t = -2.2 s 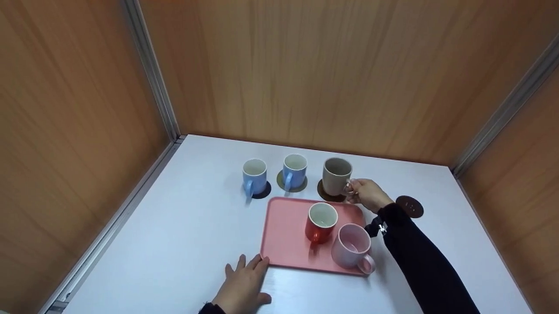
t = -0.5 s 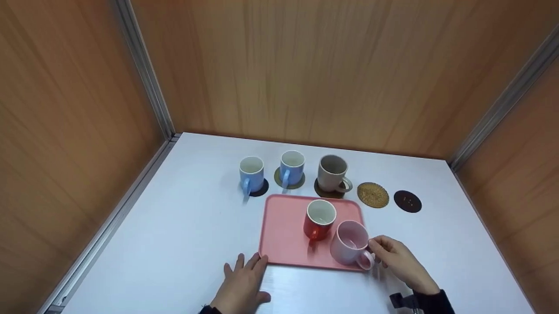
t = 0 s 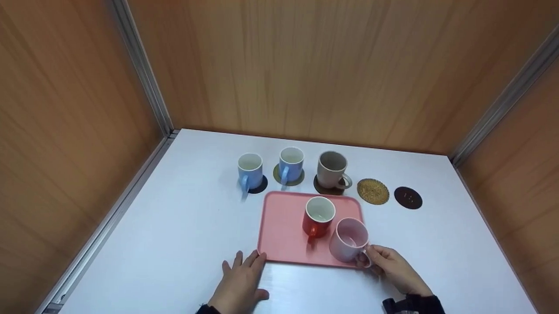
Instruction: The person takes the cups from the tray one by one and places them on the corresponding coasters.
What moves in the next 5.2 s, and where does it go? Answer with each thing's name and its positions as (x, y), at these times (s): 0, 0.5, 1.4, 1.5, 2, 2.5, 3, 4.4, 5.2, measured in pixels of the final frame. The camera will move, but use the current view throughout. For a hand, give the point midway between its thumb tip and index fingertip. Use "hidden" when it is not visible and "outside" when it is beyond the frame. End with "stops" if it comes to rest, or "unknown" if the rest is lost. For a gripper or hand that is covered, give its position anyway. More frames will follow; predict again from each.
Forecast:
pink mug: (348, 239) (349, 239) (350, 240) (349, 240) (350, 239) (350, 239) (365, 219) (379, 176) (377, 180)
left hand: (264, 274) (264, 274) (261, 260) stops
right hand: (359, 255) (362, 257) (359, 258) (360, 257) (360, 254) (363, 251) (377, 235) (385, 185) (382, 188)

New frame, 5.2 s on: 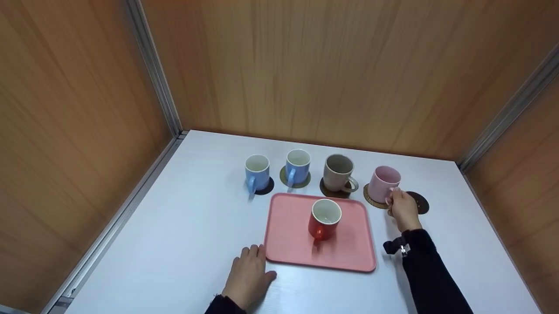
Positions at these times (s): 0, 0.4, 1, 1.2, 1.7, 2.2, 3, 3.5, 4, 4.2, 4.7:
right hand: (389, 192) (387, 195) (348, 234) (335, 242) (318, 238) (311, 237) (326, 239) (327, 239) (330, 239) (332, 239) (338, 238)

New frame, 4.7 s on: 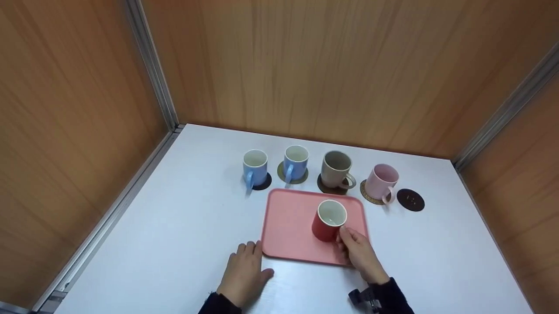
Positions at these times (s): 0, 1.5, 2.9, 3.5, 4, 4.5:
red mug with white inside: (329, 220) (391, 191) (437, 188) (445, 196) (441, 196) (431, 190)
right hand: (335, 235) (397, 210) (437, 200) (444, 208) (441, 208) (431, 202)

